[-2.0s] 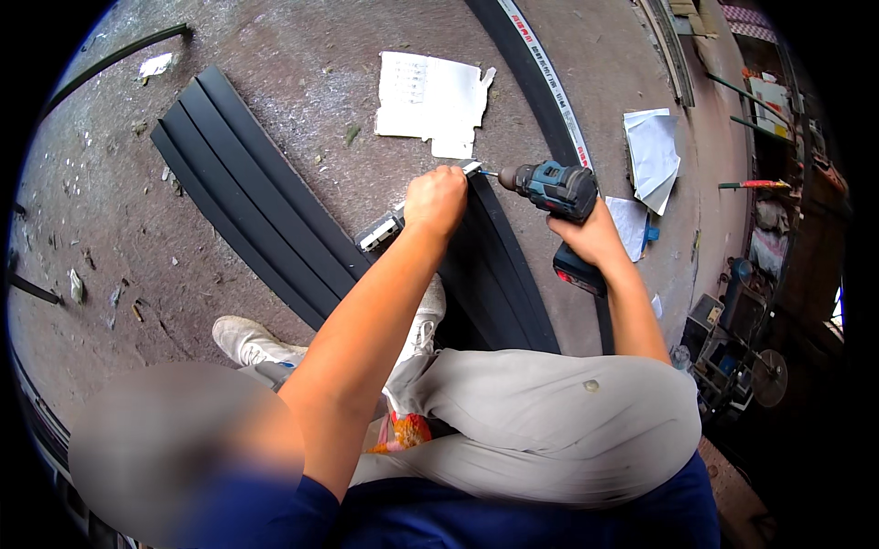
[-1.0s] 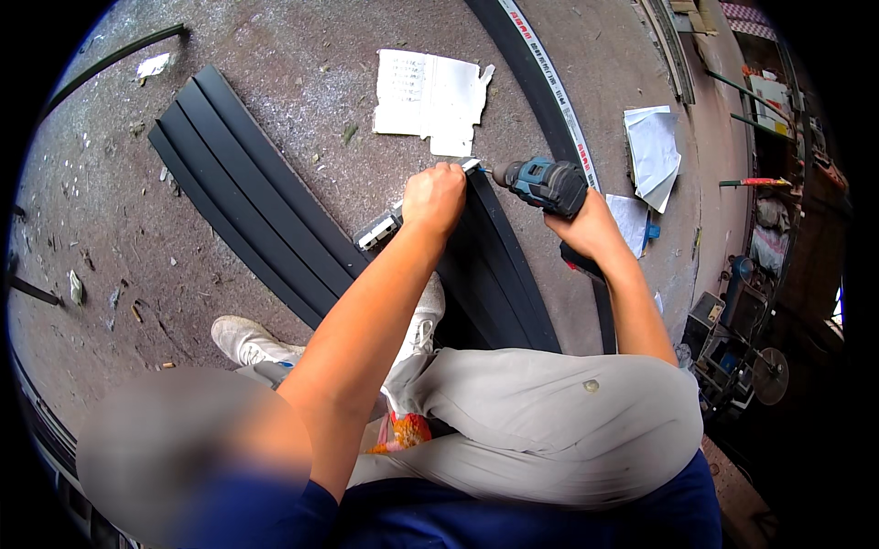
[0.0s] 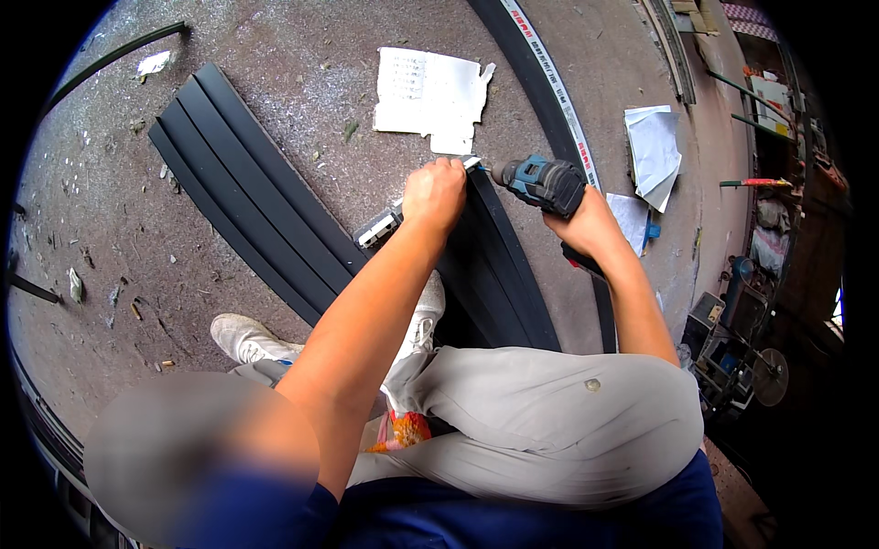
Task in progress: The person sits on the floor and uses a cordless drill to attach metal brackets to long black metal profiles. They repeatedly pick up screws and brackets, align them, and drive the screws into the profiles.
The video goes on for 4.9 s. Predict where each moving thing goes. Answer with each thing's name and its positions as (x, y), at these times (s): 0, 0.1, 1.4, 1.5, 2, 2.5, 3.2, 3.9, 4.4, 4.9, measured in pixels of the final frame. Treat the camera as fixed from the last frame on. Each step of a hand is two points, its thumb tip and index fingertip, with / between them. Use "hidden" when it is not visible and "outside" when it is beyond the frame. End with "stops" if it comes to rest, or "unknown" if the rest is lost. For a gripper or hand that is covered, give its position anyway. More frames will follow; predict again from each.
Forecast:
blue and black cordless drill: (548, 187) (547, 186) (538, 177) (539, 176) (538, 178) (534, 173) (528, 159) (539, 176) (550, 179) (646, 169)
long black metal profile with end bracket: (521, 280) (520, 280) (521, 276) (521, 276) (520, 276) (520, 276) (520, 275) (523, 276) (525, 278) (484, 217)
right hand: (552, 213)/(557, 202) (551, 211)/(554, 200) (551, 206)/(551, 192) (551, 205)/(551, 192) (550, 205)/(553, 192) (548, 198)/(548, 186) (554, 181)/(551, 169) (563, 185)/(552, 175) (570, 194)/(566, 184) (630, 214)/(642, 183)

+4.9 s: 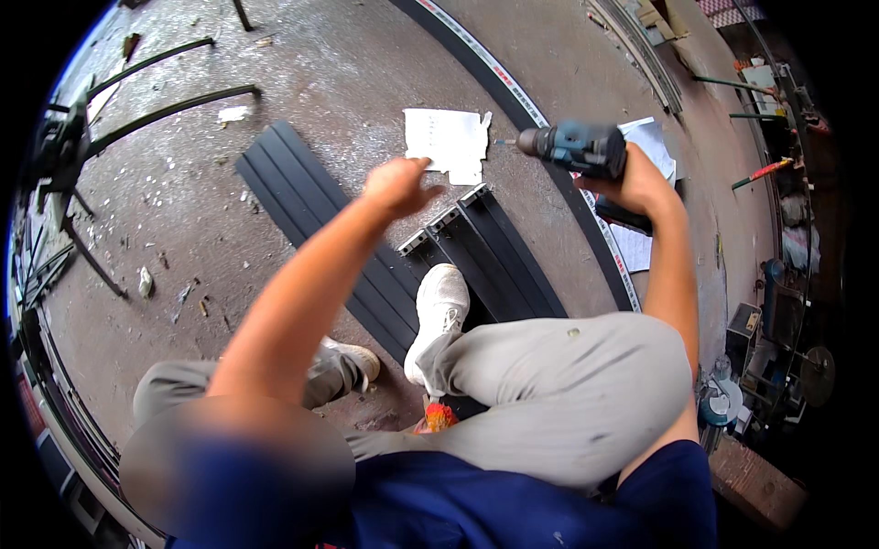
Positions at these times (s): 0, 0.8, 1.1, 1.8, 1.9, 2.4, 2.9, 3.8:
blue and black cordless drill: (588, 151) (557, 185) (545, 162) (536, 168) (543, 161) (566, 108) (345, 354) (341, 378)
left hand: (442, 192)/(424, 166) (231, 421)/(231, 418) (274, 416)/(273, 410) (279, 413)/(276, 408) (272, 413)/(270, 410) (174, 410)/(178, 402) unknown
right hand: (584, 187)/(590, 164) (579, 226)/(551, 192) (571, 209)/(559, 185) (557, 215)/(554, 187) (561, 211)/(560, 181) (538, 177)/(538, 130) (231, 335)/(246, 225) (325, 399)/(253, 300)

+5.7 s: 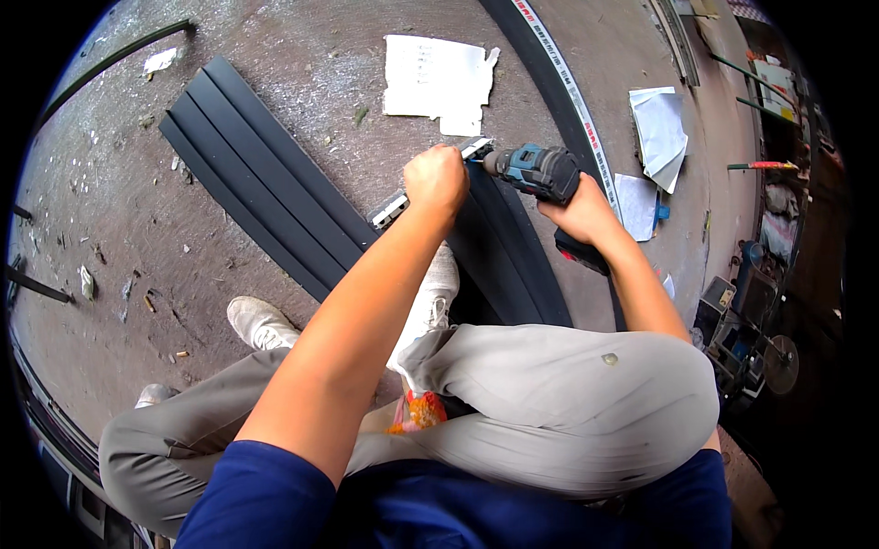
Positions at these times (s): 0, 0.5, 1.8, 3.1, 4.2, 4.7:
blue and black cordless drill: (544, 174) (534, 175) (529, 171) (526, 167) (531, 168) (526, 163)
left hand: (457, 163)/(449, 167) (456, 162)/(449, 163) (457, 160)/(450, 163) (462, 177)/(452, 161) stops
right hand: (544, 206)/(543, 186) (540, 202)/(544, 188) (548, 189)/(542, 177) (548, 178)/(541, 171) (534, 190)/(539, 173) (524, 189)/(535, 174)

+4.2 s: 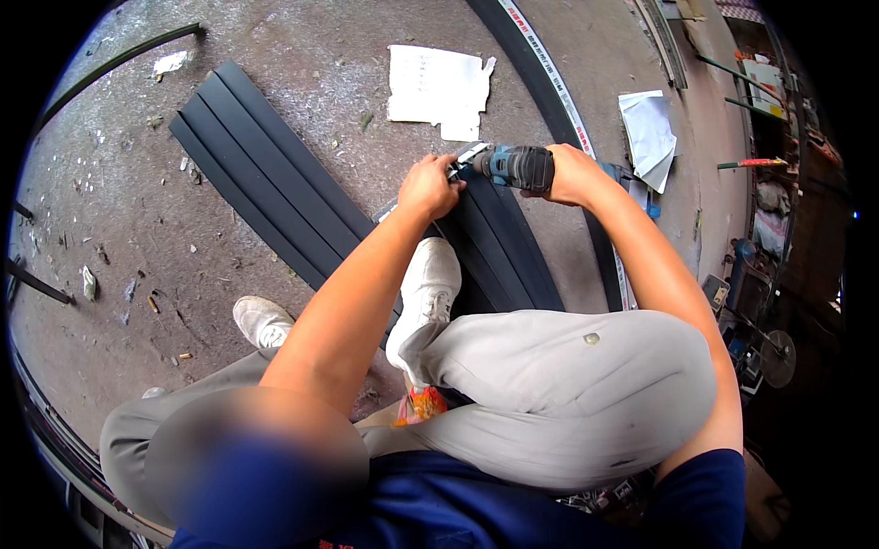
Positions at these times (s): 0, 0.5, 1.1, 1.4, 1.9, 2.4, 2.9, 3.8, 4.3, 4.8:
blue and black cordless drill: (527, 169) (522, 164) (526, 171) (530, 172) (528, 172) (524, 168) (524, 167) (520, 159) (548, 180) (589, 158)
left hand: (461, 184)/(451, 155) (461, 184)/(455, 159) (462, 186)/(453, 164) (462, 186)/(454, 162) (461, 185)/(449, 169) (460, 187)/(445, 173) (461, 186)/(445, 171) (461, 186)/(452, 167) (464, 180)/(452, 161) (355, 114)/(341, 113)
right hand: (531, 189)/(535, 174) (522, 188)/(531, 174) (533, 189)/(540, 179) (535, 191)/(537, 179) (548, 179)/(537, 170) (547, 175)/(534, 166) (544, 170)/(532, 163) (541, 155)/(529, 147) (561, 184)/(556, 175) (563, 172)/(571, 157)

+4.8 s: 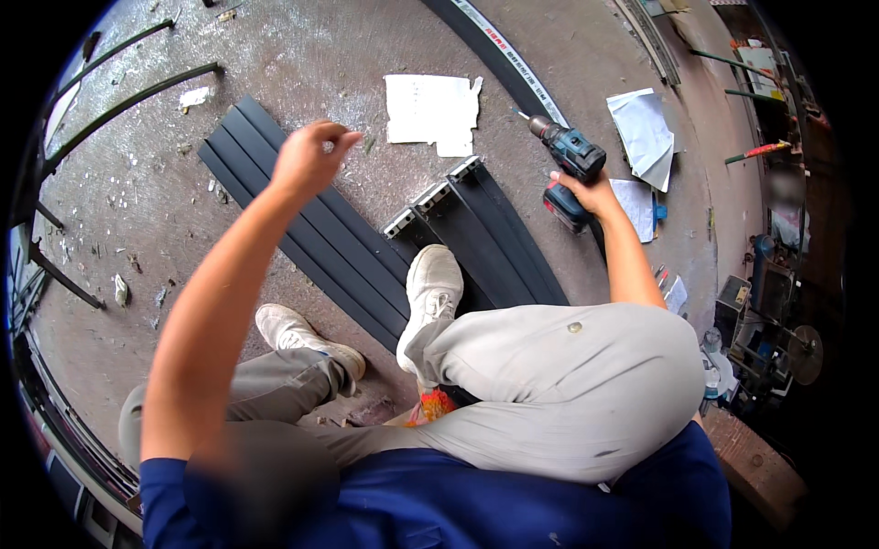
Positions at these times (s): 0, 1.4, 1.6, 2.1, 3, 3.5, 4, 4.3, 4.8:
blue and black cordless drill: (575, 161) (593, 203) stops
long black metal profile with end bracket: (526, 244) (526, 244) (516, 245) (487, 228) (446, 127) (404, 86) (366, 40) (386, 83) (386, 83)
long black metal profile with end bracket: (489, 258) (489, 258) (489, 258) (489, 258) (489, 258) (489, 258) (489, 258) (465, 248) (467, 244)
left hand: (355, 139)/(344, 139) (155, 484)/(138, 456) (156, 487)/(137, 456) (151, 481)/(132, 447) (148, 475)/(131, 440) (155, 486)/(139, 451) (146, 471)/(131, 438) (155, 489)/(136, 455) (149, 483)/(133, 447)
right hand: (553, 177)/(562, 163) (544, 274)/(552, 265) (555, 277)/(561, 270) (531, 247)/(535, 245) (505, 177)/(509, 176) (524, 224)/(529, 219) (478, 137)/(480, 137) (493, 259)/(503, 253) (502, 293)/(519, 260)

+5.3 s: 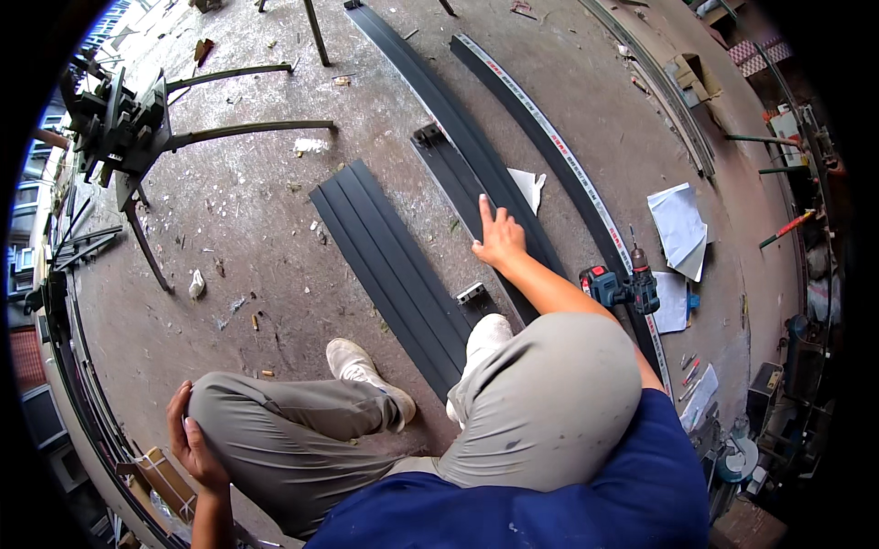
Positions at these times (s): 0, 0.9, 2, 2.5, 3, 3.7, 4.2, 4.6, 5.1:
long black metal profile with end bracket: (488, 165) (488, 165) (488, 165) (545, 211) (587, 281) (510, 182) (503, 153) (499, 142) (484, 115)
long black metal profile with end bracket: (483, 226) (473, 200) (450, 162) (482, 204) (517, 261) (474, 188) (463, 163) (456, 155) (442, 129)
left hand: (189, 423)/(185, 389) (190, 436)/(186, 403) (190, 437)/(186, 405) (176, 427)/(179, 396) (164, 429)/(161, 399) (191, 438)/(190, 412) (188, 446)/(184, 419) stops
right hand: (481, 248)/(490, 202) (505, 280)/(518, 263) (500, 269)/(514, 254) (536, 318)/(546, 305) (562, 414)/(601, 381) (588, 381)/(598, 377) (557, 335)/(575, 320) (516, 298)/(544, 273) (481, 240)/(511, 217)

